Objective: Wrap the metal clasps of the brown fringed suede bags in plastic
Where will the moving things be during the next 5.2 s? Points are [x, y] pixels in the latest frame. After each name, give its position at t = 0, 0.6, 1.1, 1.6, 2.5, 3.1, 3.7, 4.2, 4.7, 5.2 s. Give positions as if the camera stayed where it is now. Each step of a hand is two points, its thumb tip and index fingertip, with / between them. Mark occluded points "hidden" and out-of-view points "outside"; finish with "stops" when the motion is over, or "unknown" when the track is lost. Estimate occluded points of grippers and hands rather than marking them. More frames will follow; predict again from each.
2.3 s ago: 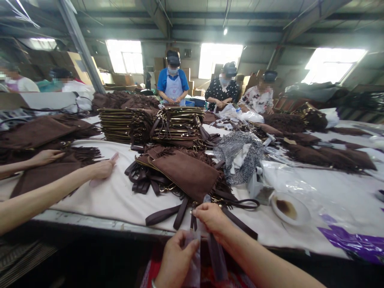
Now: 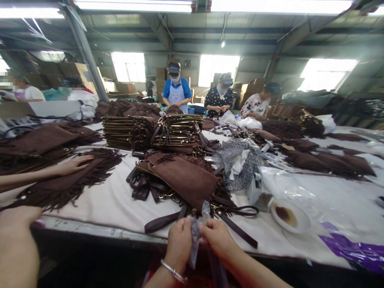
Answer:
brown fringed suede bag: [186, 179] [185, 178] [184, 178] [184, 179] [181, 181] [185, 184] hidden hidden [182, 182] [182, 186]
small clear plastic sleeve: [194, 242] [192, 229] [193, 215] [189, 216] hidden [189, 224] hidden hidden [189, 222] [185, 232]
left hand: [192, 216]/[195, 228] [192, 216]/[197, 226] [196, 207]/[198, 217] [192, 214]/[192, 222] [189, 220]/[190, 231] [192, 219]/[190, 231] unknown
right hand: [198, 225]/[203, 233] [198, 216]/[198, 220] [200, 213]/[200, 215] [194, 216]/[194, 219] [191, 221]/[193, 224] [210, 225]/[201, 221] [261, 180]/[260, 184] [272, 201]/[268, 206] [240, 219]/[244, 230] [190, 225]/[190, 234]

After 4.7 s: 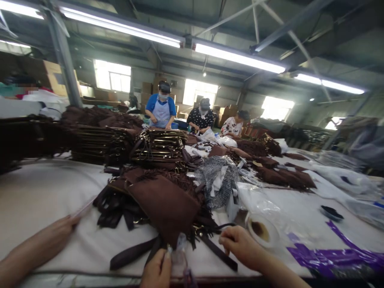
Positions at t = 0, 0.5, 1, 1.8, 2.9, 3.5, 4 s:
brown fringed suede bag: [163, 203] [163, 207] [162, 205] [165, 209] stops
small clear plastic sleeve: [169, 251] [164, 266] [161, 264] [169, 267] [172, 275] [173, 273] [174, 271]
left hand: [170, 251]/[172, 264] [164, 260]/[169, 271] [161, 265]/[163, 254] [171, 258]/[168, 273] [177, 280]/outside [171, 272]/[167, 287] [168, 271]/[169, 284]
right hand: [223, 241]/[226, 254] [170, 255]/[170, 267] [166, 255]/[169, 264] [176, 268]/[173, 280] [173, 269]/[176, 278] [172, 275]/[173, 280] [173, 280]/[172, 282]

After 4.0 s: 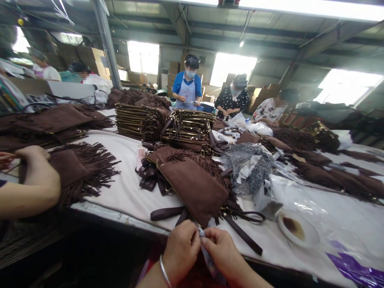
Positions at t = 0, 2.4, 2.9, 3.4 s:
brown fringed suede bag: hidden [197, 155] [187, 161] [185, 160]
left hand: [195, 232]/[197, 242] [234, 185]/[225, 187] [193, 182]/[188, 184] [198, 184]/[194, 188]

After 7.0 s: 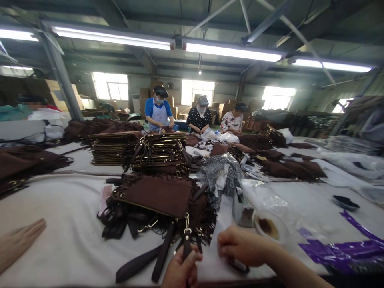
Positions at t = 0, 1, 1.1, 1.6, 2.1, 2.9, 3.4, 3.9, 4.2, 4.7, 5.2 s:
brown fringed suede bag: hidden [158, 197] [158, 197] [159, 198] [160, 197] [160, 197] [159, 198] [160, 200] [164, 208] [162, 212] [160, 214]
long clear plastic sleeve: hidden [213, 278] [211, 287] outside outside outside outside outside outside outside outside
right hand: [225, 250]/[224, 257] [206, 252]/[214, 259] [206, 264]/[214, 270] [204, 286]/outside [199, 285]/outside [199, 284]/outside outside outside [197, 278]/outside [191, 266]/[197, 277] [183, 253]/[187, 265]

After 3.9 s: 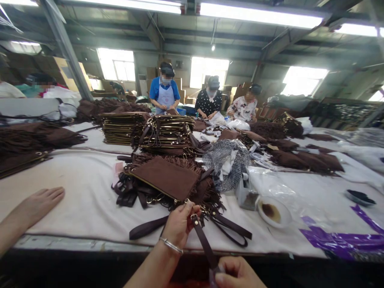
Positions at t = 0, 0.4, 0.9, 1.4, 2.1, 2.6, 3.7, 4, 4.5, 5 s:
brown fringed suede bag: [167, 178] [170, 185] [168, 188] [166, 190] [166, 190] [166, 184] stops
long clear plastic sleeve: [215, 278] [207, 268] [205, 260] [200, 255] [196, 254] [199, 246] [199, 246] [199, 249] [194, 252] [196, 252]
left hand: [193, 204]/[194, 206] [197, 214]/[198, 217] [183, 219]/[187, 221] [182, 218]/[182, 221] [199, 243]/[203, 244] [198, 224]/[202, 231] [185, 212]/[190, 216] [188, 224]/[194, 224] [183, 208]/[183, 217] [187, 233]/[196, 234]
right hand: [219, 280]/[224, 285] [199, 245]/[206, 256] [194, 234]/[198, 244] [187, 224]/[190, 233] [182, 211]/[188, 223] [204, 272]/[203, 280] [199, 257]/[204, 273] [199, 256]/[203, 273] [193, 262]/[198, 278] [196, 257]/[198, 278]

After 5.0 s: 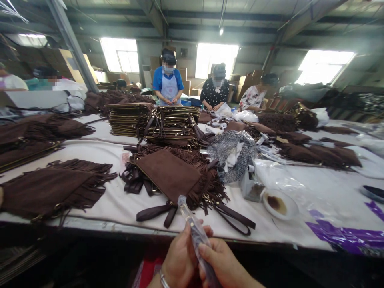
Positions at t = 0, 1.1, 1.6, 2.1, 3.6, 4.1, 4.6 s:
brown fringed suede bag: [169, 174] [162, 169] [156, 178] [158, 178] hidden hidden [163, 178]
long clear plastic sleeve: [198, 237] [169, 236] [160, 230] [161, 233] hidden hidden [171, 221]
left hand: [190, 219]/[199, 220] [177, 207]/[175, 217] [170, 228]/[170, 231] unknown
right hand: [199, 241]/[200, 259] [205, 248]/[200, 249] [165, 228]/[165, 230] [166, 228]/[163, 232] [257, 172]/[257, 176] [261, 188]/[259, 193] [246, 203]/[249, 211]

